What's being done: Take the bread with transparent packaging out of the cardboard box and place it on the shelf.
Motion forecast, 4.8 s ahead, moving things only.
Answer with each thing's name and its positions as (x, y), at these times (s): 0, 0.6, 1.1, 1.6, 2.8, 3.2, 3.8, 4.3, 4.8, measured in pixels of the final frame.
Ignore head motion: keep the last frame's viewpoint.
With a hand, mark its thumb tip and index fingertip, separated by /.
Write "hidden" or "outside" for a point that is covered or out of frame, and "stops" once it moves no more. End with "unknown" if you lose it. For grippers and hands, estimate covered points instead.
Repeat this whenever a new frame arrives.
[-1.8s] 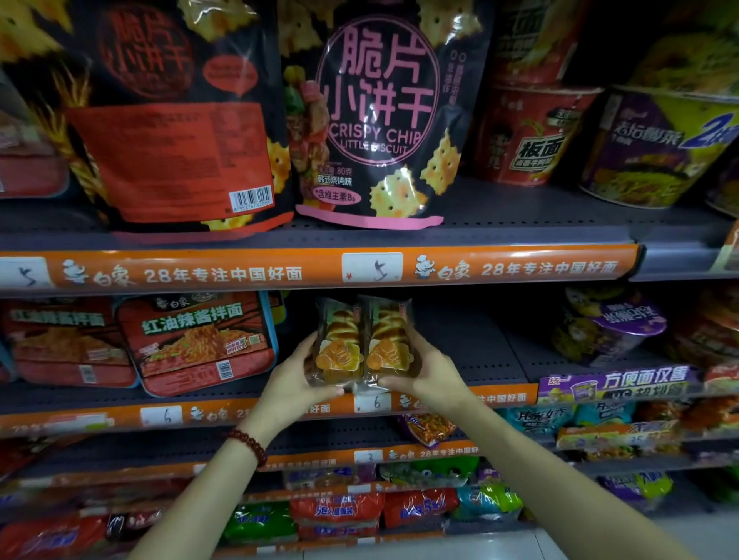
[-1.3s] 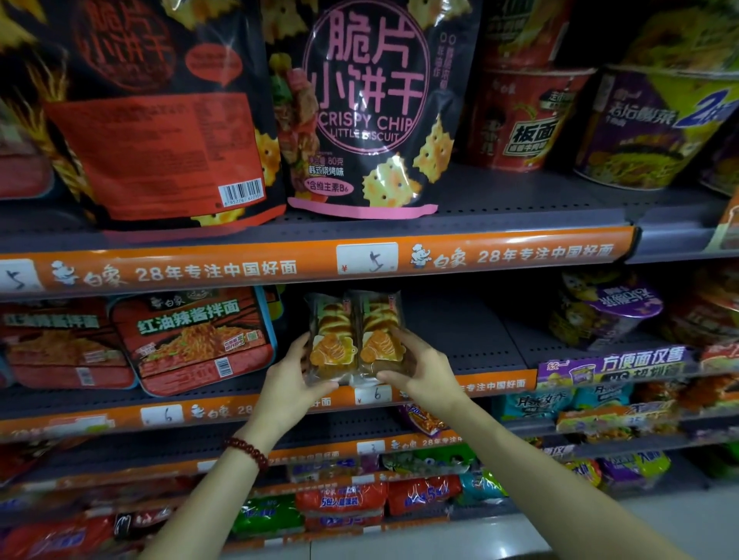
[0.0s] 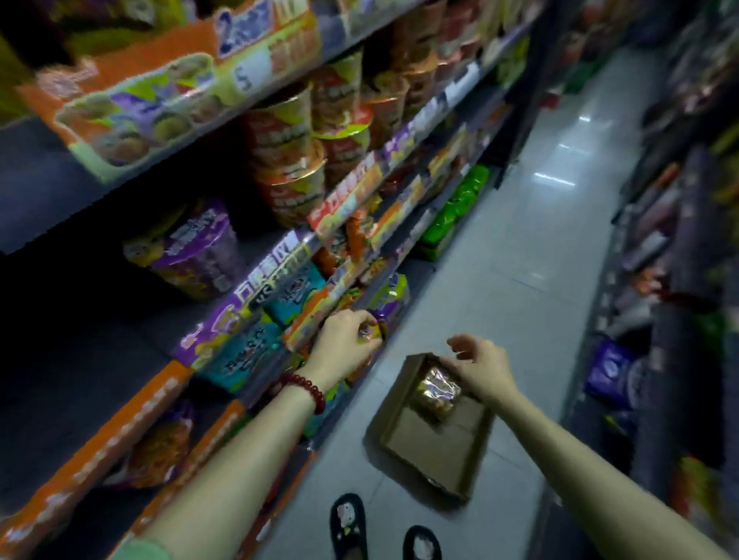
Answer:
clear sponge cake bag with blue lettering: (438, 390) (438, 390) (438, 390) (441, 394) (461, 414) (463, 416) (474, 413) (476, 364) (458, 301)
clear sponge cake bag with blue lettering: hidden hidden hidden hidden (436, 391) (441, 394) (441, 395) (422, 357) (374, 307)
left hand: (380, 336)/(376, 324) (438, 366)/(437, 365) (430, 383)/(429, 380) (428, 386)/(428, 381) (436, 395)/(424, 382) (443, 401)/(432, 384) (448, 395)/(435, 384) (432, 360)/(424, 346) (395, 306)/(376, 292)
right hand: (439, 359)/(446, 347) (495, 390)/(501, 388) (461, 402)/(465, 399) (444, 391)/(459, 390) (471, 408)/(482, 407) (474, 410)/(486, 409) (486, 410)/(492, 407) (489, 359)/(486, 358) (467, 291)/(467, 270)

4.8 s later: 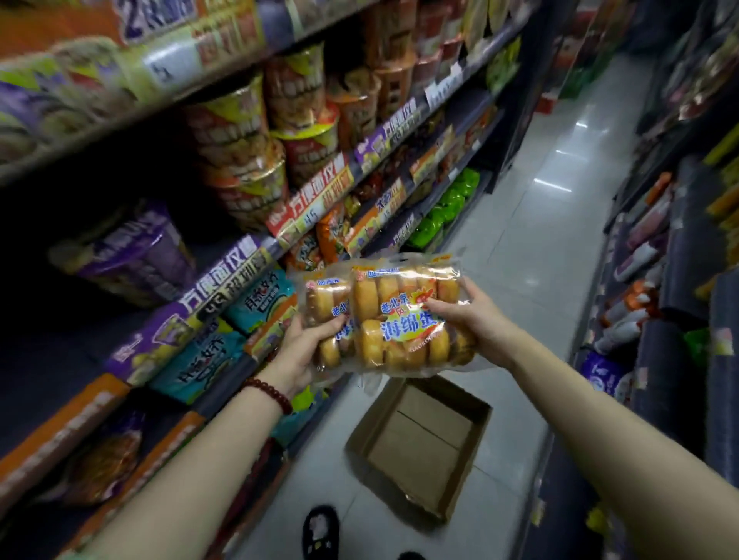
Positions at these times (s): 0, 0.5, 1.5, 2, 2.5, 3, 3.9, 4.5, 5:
clear sponge cake bag with blue lettering: (411, 319) (232, 340) (14, 383) (13, 373) (96, 339) (105, 338) (10, 399) outside outside
clear sponge cake bag with blue lettering: (329, 321) (129, 385) outside outside outside outside outside hidden hidden
left hand: (350, 321)/(334, 303) (151, 379)/(119, 353) outside outside outside outside outside outside outside
right hand: (424, 308)/(430, 282) (242, 312)/(255, 277) (2, 334)/(45, 295) outside/(51, 295) (85, 306)/(140, 276) (103, 306)/(152, 281) (6, 348)/(68, 311) outside/(6, 287) outside

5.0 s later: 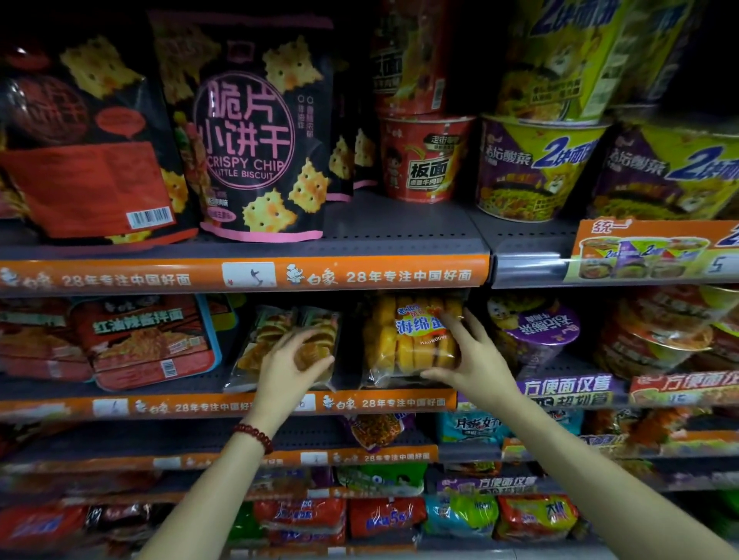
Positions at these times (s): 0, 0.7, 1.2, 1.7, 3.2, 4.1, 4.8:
narrow clear bread pack with orange label: (316, 343) (316, 343) (299, 347) (306, 346) (311, 353) stops
clear sponge cake bag with blue lettering: (416, 336) (411, 333) (325, 360) stops
left hand: (331, 356)/(320, 328) (329, 368)/(317, 351) (267, 378)/(258, 338) (268, 379)/(264, 343) (178, 337)/(195, 308) (4, 166)/outside (52, 187)/(41, 165)
right hand: (420, 371)/(442, 308) (418, 369)/(435, 312) (291, 383)/(302, 345) (292, 381)/(311, 350) (239, 329)/(257, 307) (221, 193)/(276, 107) (226, 196)/(297, 116)

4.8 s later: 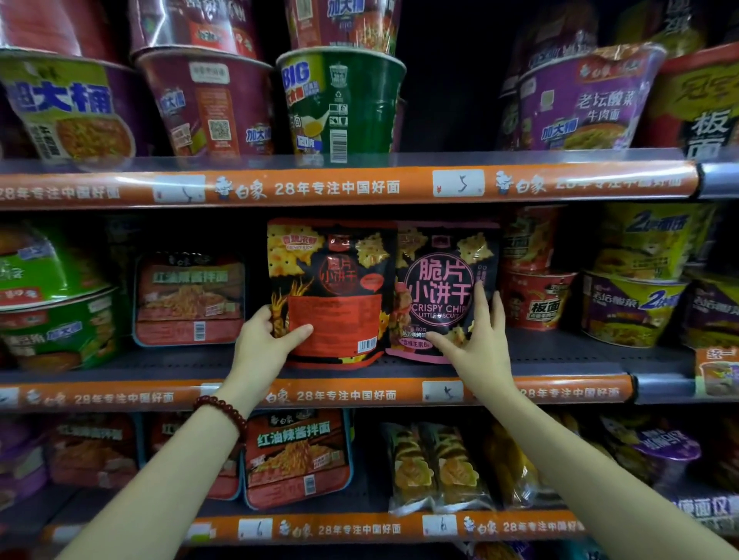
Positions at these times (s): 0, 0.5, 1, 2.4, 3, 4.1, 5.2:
black and red biscuit pouch: (331, 293) (313, 290) (333, 297) (369, 295) (343, 293) (324, 297) (330, 297)
left hand: (311, 325)/(298, 309) (293, 321)/(275, 309) (333, 328)/(308, 298) (350, 323)/(324, 303) (312, 308)/(308, 304) (313, 335)/(300, 308) (321, 326)/(307, 325)
right hand: (427, 330)/(480, 278) (429, 330)/(481, 278) (429, 332)/(479, 280) (429, 334)/(478, 280) (427, 334)/(478, 280) (454, 329)/(474, 291) (458, 335)/(469, 326)

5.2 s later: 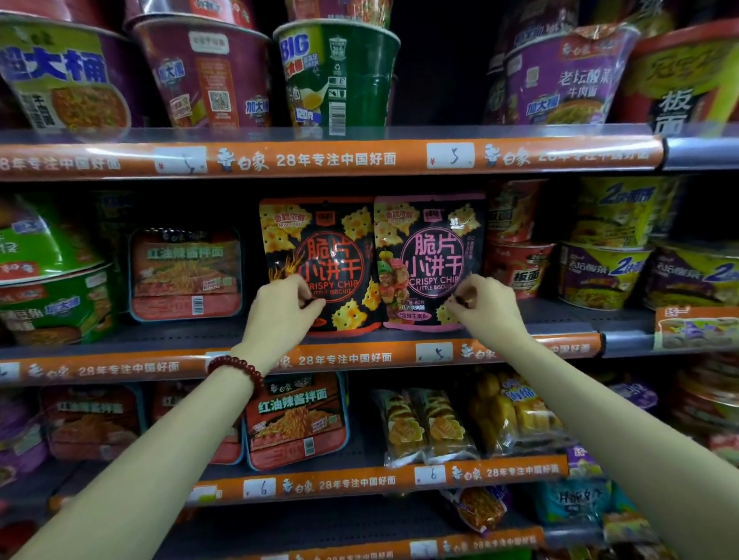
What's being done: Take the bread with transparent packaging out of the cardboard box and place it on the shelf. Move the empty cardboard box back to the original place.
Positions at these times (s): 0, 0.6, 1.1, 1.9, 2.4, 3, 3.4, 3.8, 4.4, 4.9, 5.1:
left hand: (322, 295)/(308, 295) (581, 387)/(574, 380) outside outside outside outside outside outside outside outside outside
right hand: (448, 302)/(459, 293) (640, 414)/(648, 408) outside outside outside outside outside outside unknown

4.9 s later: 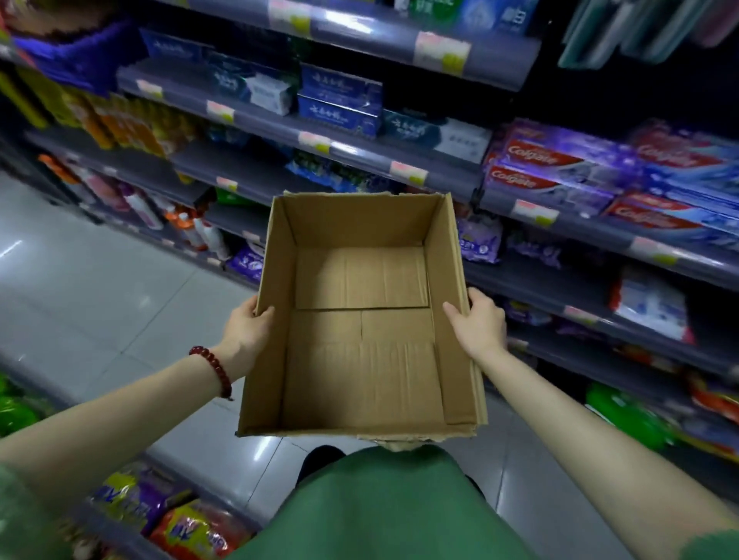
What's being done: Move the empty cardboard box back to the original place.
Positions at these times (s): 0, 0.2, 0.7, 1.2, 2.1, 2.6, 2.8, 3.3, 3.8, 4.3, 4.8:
open brown cardboard box: (363, 318) (404, 331) (489, 356) (582, 428) outside outside outside outside outside outside outside
left hand: (270, 305)/(271, 295) (316, 306)/(315, 292) (419, 291)/(424, 278) (536, 328)/(540, 319) outside outside outside outside outside outside outside
right hand: (447, 301)/(459, 293) (498, 324)/(512, 316) (594, 399)/(616, 405) (700, 531)/(729, 559) outside outside outside outside unknown

